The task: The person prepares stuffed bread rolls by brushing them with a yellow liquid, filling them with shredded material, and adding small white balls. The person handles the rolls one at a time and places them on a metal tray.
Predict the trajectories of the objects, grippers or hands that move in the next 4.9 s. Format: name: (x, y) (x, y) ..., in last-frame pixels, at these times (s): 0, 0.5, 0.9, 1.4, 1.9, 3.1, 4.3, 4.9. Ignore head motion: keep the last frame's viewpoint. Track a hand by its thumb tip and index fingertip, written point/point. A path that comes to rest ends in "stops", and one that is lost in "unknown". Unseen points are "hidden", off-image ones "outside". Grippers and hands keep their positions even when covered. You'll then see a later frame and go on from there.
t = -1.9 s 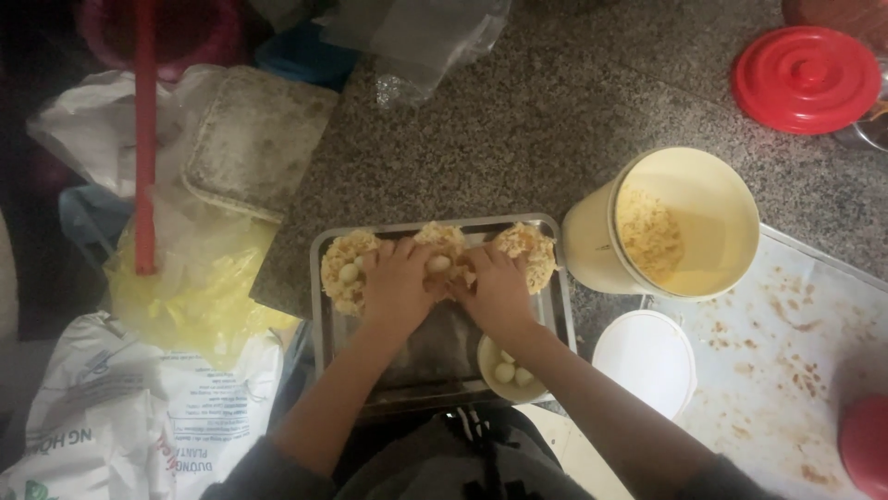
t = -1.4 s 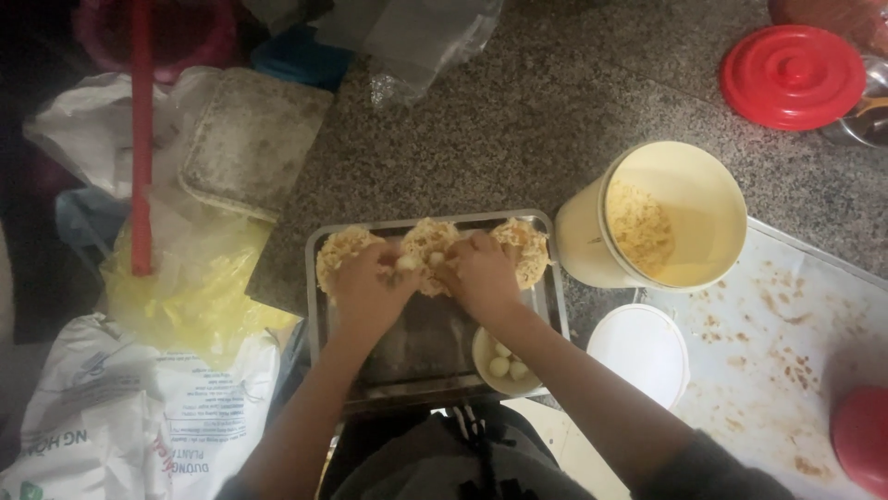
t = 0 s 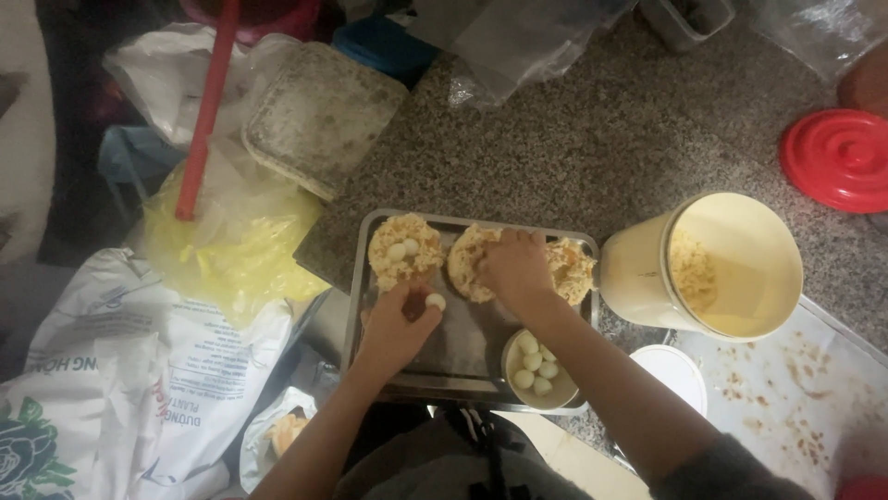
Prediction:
small white quail egg: (436, 303) (435, 305) (434, 305) (438, 305) (438, 301) (476, 260) (483, 263) (483, 263)
left hand: (435, 309)/(432, 298) (436, 311)/(433, 303) (434, 312)/(430, 300) (437, 312)/(433, 302) (440, 306)/(432, 297) (478, 271)/(474, 252) (533, 365)/(530, 356) (537, 366)/(533, 361)
right hand: (491, 267)/(503, 261) (481, 275)/(499, 257) (485, 277)/(498, 264) (481, 276)/(498, 262) (477, 277)/(502, 255) (490, 277)/(506, 248) (581, 368)/(576, 356) (583, 377)/(577, 367)

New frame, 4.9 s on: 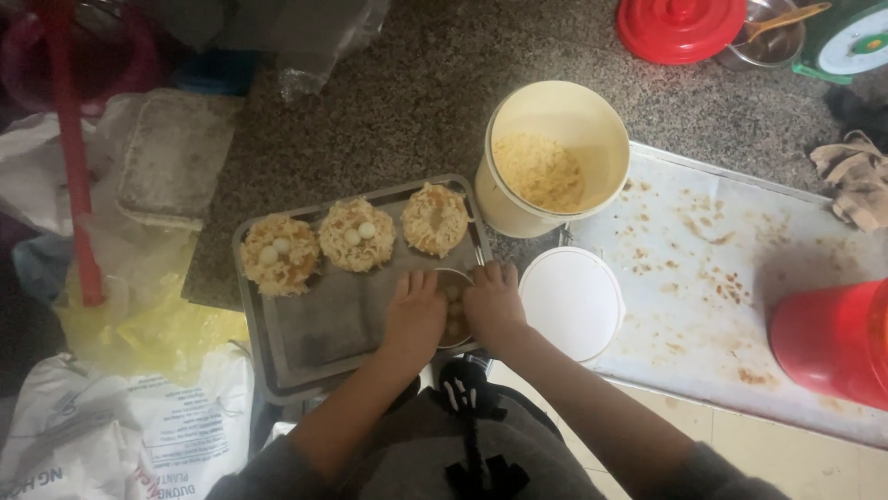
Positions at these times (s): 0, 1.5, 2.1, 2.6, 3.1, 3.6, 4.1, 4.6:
small cream bowl: (451, 308) (451, 308) (451, 308) (451, 308) (448, 309) (638, 436) outside outside
left hand: (437, 311)/(435, 308) (420, 229)/(421, 217) (424, 226)/(426, 212) (421, 238)/(415, 226) (422, 310)/(414, 284) (622, 423)/(646, 396) outside outside
right hand: (478, 305)/(474, 298) (434, 245)/(442, 206) (446, 232)/(447, 210) (473, 275)/(476, 263) (482, 323)/(481, 319) (677, 472)/(676, 449) outside outside

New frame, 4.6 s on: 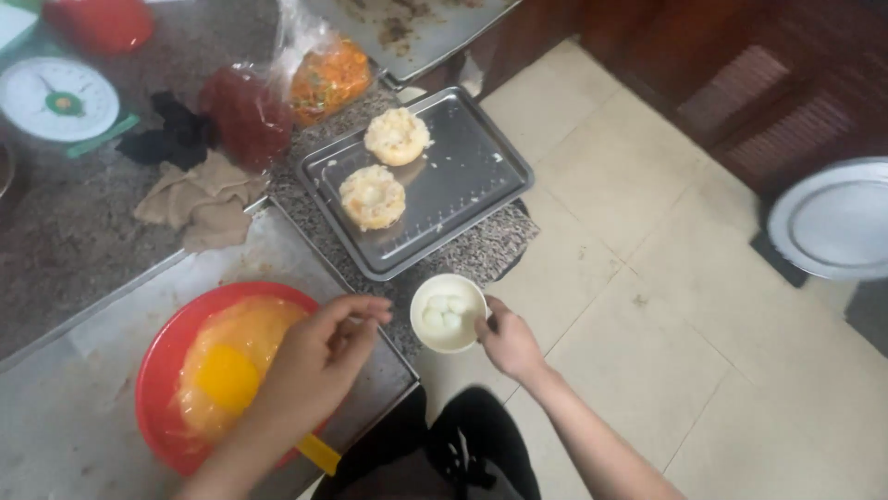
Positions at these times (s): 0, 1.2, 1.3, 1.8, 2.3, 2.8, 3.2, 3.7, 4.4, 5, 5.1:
small cream bowl: (450, 314) (441, 257) stops
small white quail egg: hidden hidden hidden (423, 256) (371, 207) (365, 193) stops
small white quail egg: hidden hidden hidden (438, 217) (384, 180) (373, 182) stops
left hand: (376, 329)/(394, 314) (431, 273)/(420, 277) (430, 278)/(420, 278) (436, 237)/(423, 230) (392, 188)/(366, 179) (378, 180)/(365, 173) (372, 183)/(363, 178) (374, 184)/(364, 179) (375, 171)/(360, 170) (421, 240)/(408, 234) (428, 255)/(412, 242)
right hand: (480, 319)/(479, 297) (453, 275)/(451, 276) (452, 274)/(445, 274) (450, 213)/(432, 204) (395, 177)/(380, 164) (384, 171)/(370, 165) (380, 171)/(368, 167) (378, 171)/(365, 169) (391, 158)/(378, 147) (448, 241)/(430, 235) (448, 250)/(433, 238)

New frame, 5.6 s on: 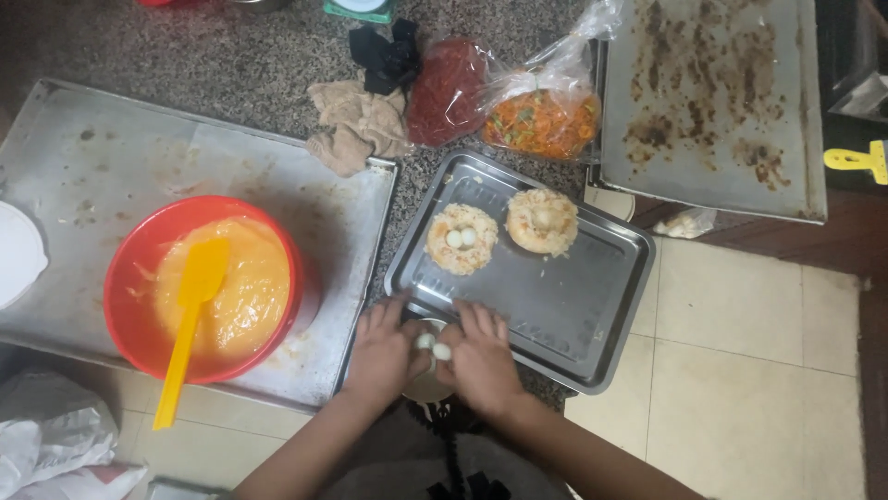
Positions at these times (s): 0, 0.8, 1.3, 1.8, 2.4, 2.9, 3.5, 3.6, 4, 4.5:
small white quail egg: (425, 342) (532, 232) (562, 208) (564, 212) (555, 218) (549, 219) (559, 217) (570, 215) (557, 218) (550, 222)
small white quail egg: (441, 351) (573, 254) (576, 218) (580, 217) (578, 213) (564, 205) (565, 207) (565, 207) (559, 209) (553, 213)
left hand: (427, 357)/(427, 334) (540, 244)/(535, 224) (572, 219)/(557, 210) (563, 225)/(558, 210) (563, 231)/(552, 215) (557, 227)/(541, 222) (569, 226)/(547, 214) (562, 228)/(530, 196) (433, 233)/(427, 229) (456, 242)/(459, 232)
right hand: (441, 366)/(444, 346) (563, 268)/(568, 246) (566, 232)/(572, 217) (572, 226)/(574, 212) (576, 221)/(573, 207) (565, 218)/(560, 202) (586, 212)/(574, 188) (590, 229)/(597, 181) (587, 212)/(592, 201) (576, 218)/(571, 206)

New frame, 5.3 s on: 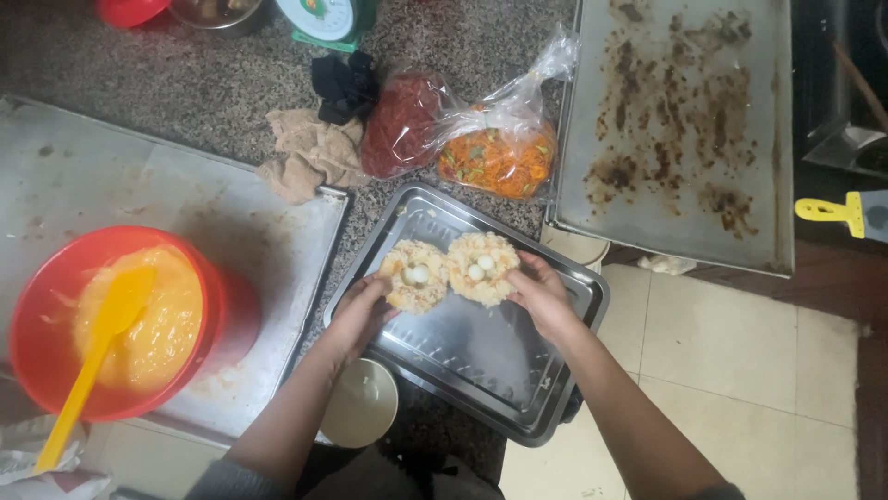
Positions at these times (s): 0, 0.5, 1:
floss-topped bread roll: (415, 275) (358, 281) outside
floss-topped bread roll: (483, 268) (473, 249) (17, 266)
small white quail egg: (411, 275) (353, 279) outside
small white quail egg: (420, 275) (370, 270) outside
small white quail egg: (476, 272) (460, 259) outside
small white quail egg: (486, 262) (478, 241) (6, 256)
left hand: (397, 284)/(391, 273) (319, 303)/(342, 273) outside
right hand: (503, 276)/(515, 254) (498, 262)/(500, 232) (16, 292)/(22, 247)

